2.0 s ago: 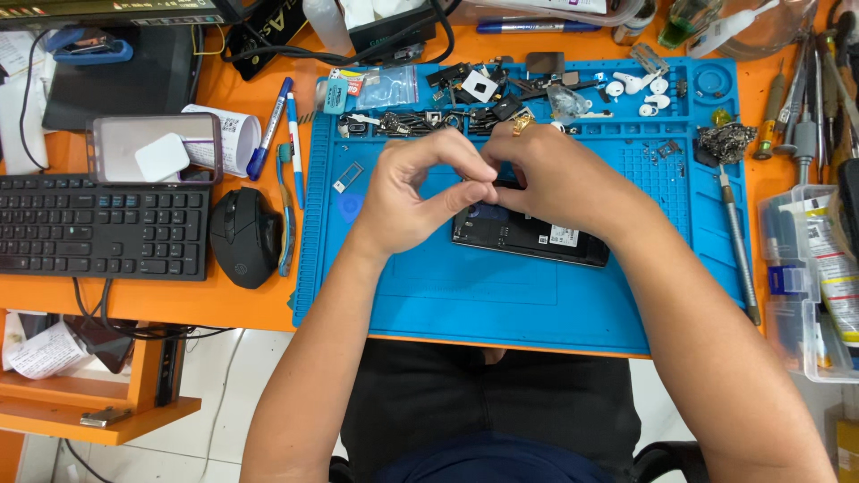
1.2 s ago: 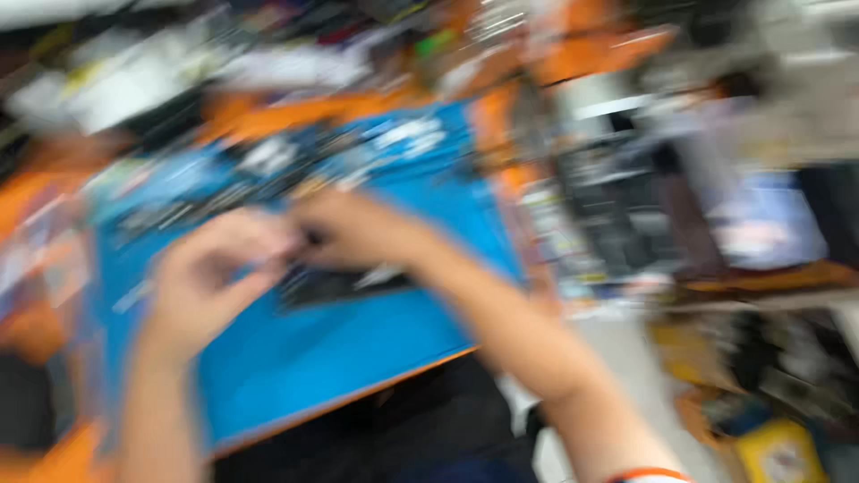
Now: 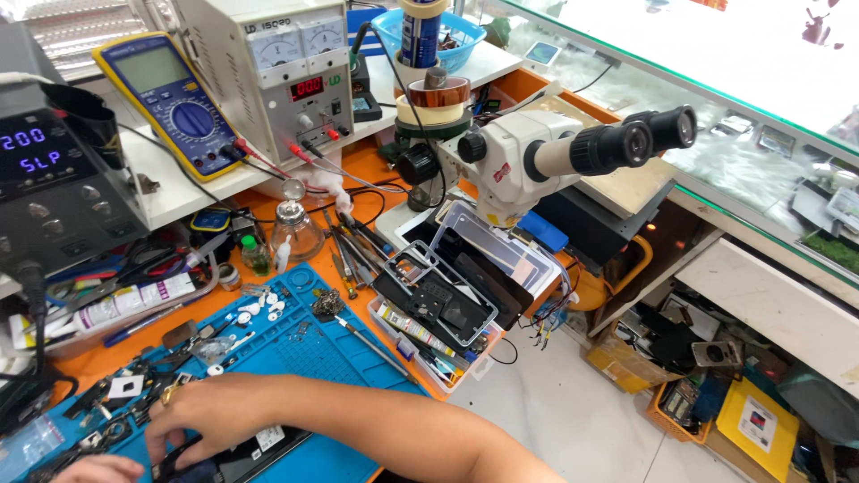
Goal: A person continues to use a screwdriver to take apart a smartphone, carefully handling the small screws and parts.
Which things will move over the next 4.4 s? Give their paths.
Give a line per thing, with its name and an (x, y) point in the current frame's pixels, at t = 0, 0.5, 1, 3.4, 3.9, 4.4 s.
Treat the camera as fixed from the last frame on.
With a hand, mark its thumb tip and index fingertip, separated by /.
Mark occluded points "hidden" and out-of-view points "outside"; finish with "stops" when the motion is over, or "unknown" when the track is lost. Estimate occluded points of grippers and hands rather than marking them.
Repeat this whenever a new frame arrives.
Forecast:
small gold screwdriver: (168, 394) (155, 401) (173, 379) hidden hidden (129, 457)
left hand: outside/(147, 480) outside (122, 466)/(129, 448) unknown
right hand: (179, 469)/(157, 467) (171, 469)/(155, 468) (189, 447)/(173, 443) unknown

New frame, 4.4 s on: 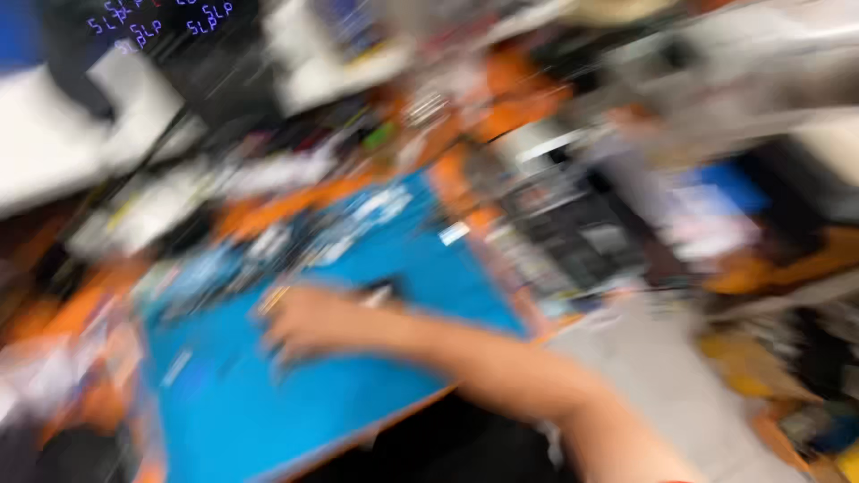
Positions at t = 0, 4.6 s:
small gold screwdriver: (274, 302) (280, 373)
left hand: (140, 393)/(142, 376) outside
right hand: (281, 365)/(277, 368) (371, 291)/(357, 289)

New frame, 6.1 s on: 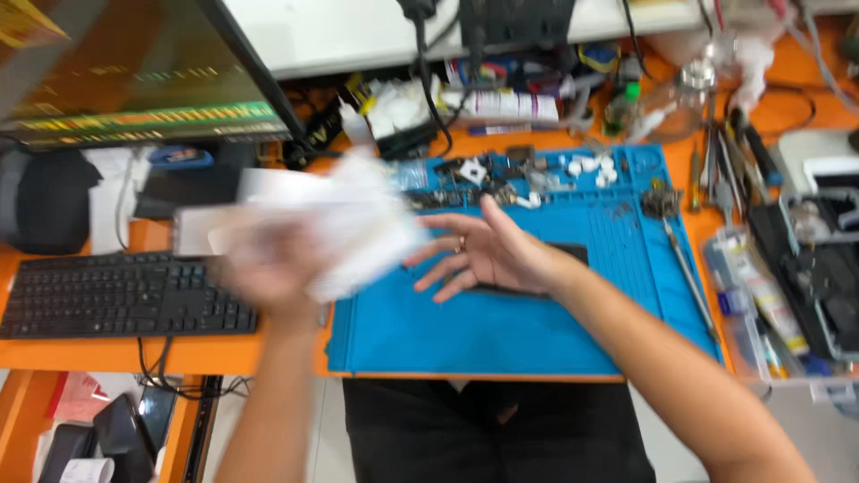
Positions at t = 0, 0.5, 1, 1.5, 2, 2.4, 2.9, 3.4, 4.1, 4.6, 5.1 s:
bundle of white receipts and banknotes: (329, 225) (506, 185) (495, 196) (520, 195) (507, 222) (506, 221) (519, 214) (516, 211) (507, 225) (495, 233) (500, 229)
left hand: (379, 250)/(393, 232) (509, 213)/(504, 216) (499, 223)/(479, 194) (512, 224)/(499, 228) (499, 215)/(502, 183) (497, 210)/(502, 200) (517, 233)/(514, 221) (502, 218)/(509, 217) (518, 250)/(506, 204) (499, 214)/(503, 209) (506, 213)/(496, 217)
right hand: (492, 208)/(416, 230) (533, 196)/(494, 173) (517, 218)/(497, 159) (539, 201)/(516, 158) (532, 198)/(502, 188) (533, 202)/(507, 190) (546, 189)/(508, 183) (548, 184)/(493, 171) (567, 184)/(502, 162) (509, 231)/(489, 168) (505, 243)/(487, 176)

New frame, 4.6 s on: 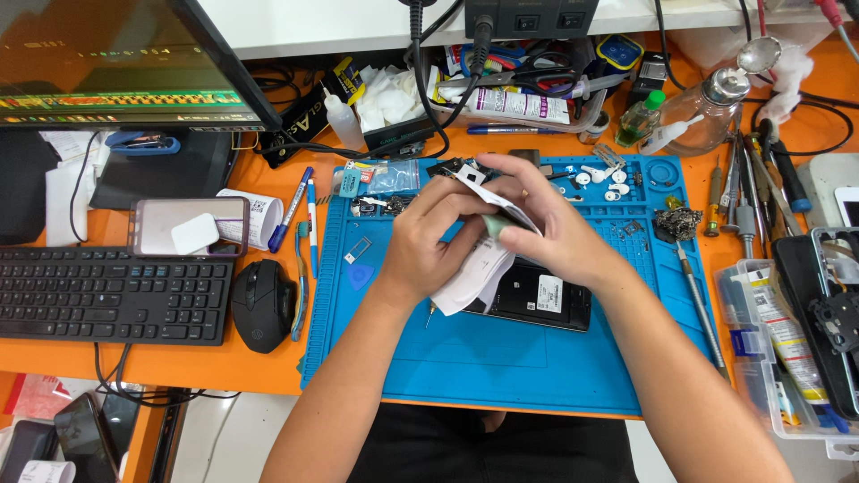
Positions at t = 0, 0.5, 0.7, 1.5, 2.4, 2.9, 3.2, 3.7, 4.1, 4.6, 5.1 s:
bundle of white receipts and banknotes: (489, 239) (495, 235) (493, 235) (500, 240) (486, 246) (522, 187) (521, 182) (524, 173) (589, 146) (635, 141) (625, 152)
left hand: (495, 218)/(500, 212) (502, 219)/(491, 224) (508, 223)/(502, 212) (498, 223)/(509, 237) (490, 212)/(483, 213) (513, 219)/(521, 217) (514, 229)/(504, 219) (507, 229)/(501, 224) (505, 245)/(491, 253) (542, 281)/(511, 293) (527, 247)/(546, 232)
right hand: (505, 238)/(485, 160) (500, 250)/(483, 169) (494, 251)/(484, 167) (542, 210)/(494, 154) (516, 223)/(475, 188) (497, 228)/(483, 194) (516, 202)/(496, 206) (527, 182)/(501, 204) (587, 161)/(549, 145) (625, 149)/(597, 128) (603, 160)/(591, 134)

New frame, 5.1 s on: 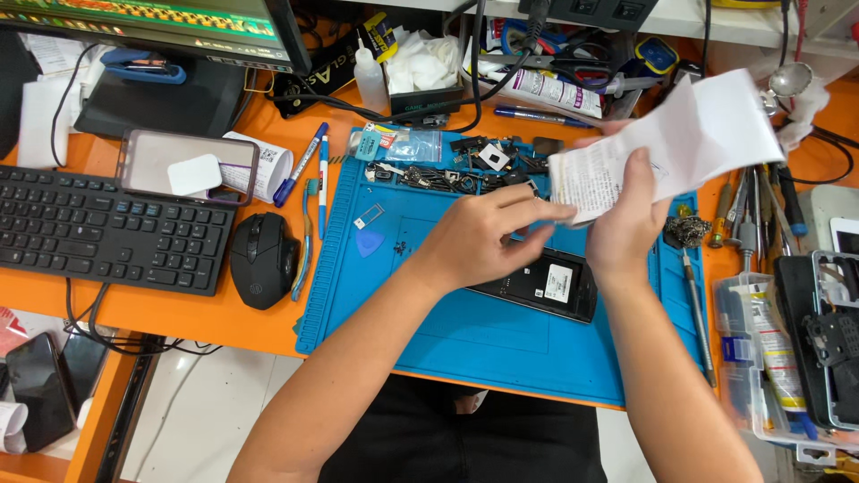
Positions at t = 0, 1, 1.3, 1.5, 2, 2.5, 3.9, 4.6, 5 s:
bundle of white receipts and banknotes: (658, 150) (605, 155) (573, 187) (572, 193) (562, 190) (559, 231) (569, 196) (574, 195) (570, 188)
blue-green 500,000 dong banknote: hidden hidden hidden hidden hidden hidden hidden (529, 161) (519, 142)
yellow-brown banknotes: hidden hidden hidden hidden hidden (558, 262) (526, 214) (513, 219) (478, 190)
left hand: (552, 231)/(574, 218) (536, 207)/(531, 158) (528, 222)/(536, 183) (537, 228)/(548, 171) (536, 234)/(532, 179) (536, 224)/(536, 229) (524, 201)/(526, 169) (519, 191)/(513, 171) (480, 165)/(469, 153)
right hand: (636, 155)/(625, 129) (658, 151)/(633, 97) (669, 148)/(625, 101) (686, 166)/(642, 87) (673, 184)/(635, 90) (605, 162)/(634, 87) (572, 159)/(576, 127) (549, 172)/(572, 140) (584, 159)/(590, 128)

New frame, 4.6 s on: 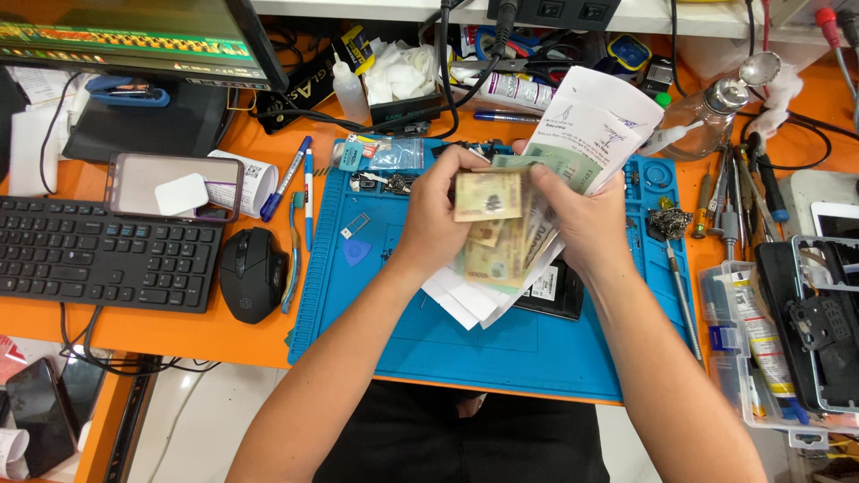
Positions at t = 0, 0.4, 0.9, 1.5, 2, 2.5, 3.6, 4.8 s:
bundle of white receipts and banknotes: (550, 195) (547, 188) (542, 204) (532, 212) (526, 208) (530, 213) (564, 219) (535, 200)
blue-green 500,000 dong banknote: (507, 164) (493, 146) (305, 192) (310, 204) stops
yellow-brown banknotes: (493, 221) (454, 195) (254, 182) (494, 177) (534, 181) (534, 202) hidden hidden
left hand: (497, 193)/(490, 175) (455, 171)/(443, 159) (232, 180)/(239, 158) (485, 174)/(487, 140) (517, 192)/(520, 125) (527, 187)/(527, 188) (467, 137)/(467, 153) (518, 172)/(525, 129)
right hand: (524, 173)/(544, 141) (557, 159)/(562, 129) (565, 166)/(543, 123) (522, 188)/(543, 137) (524, 170)/(533, 137) (539, 174)/(560, 140) (589, 172)/(560, 164) (551, 168)/(570, 136)

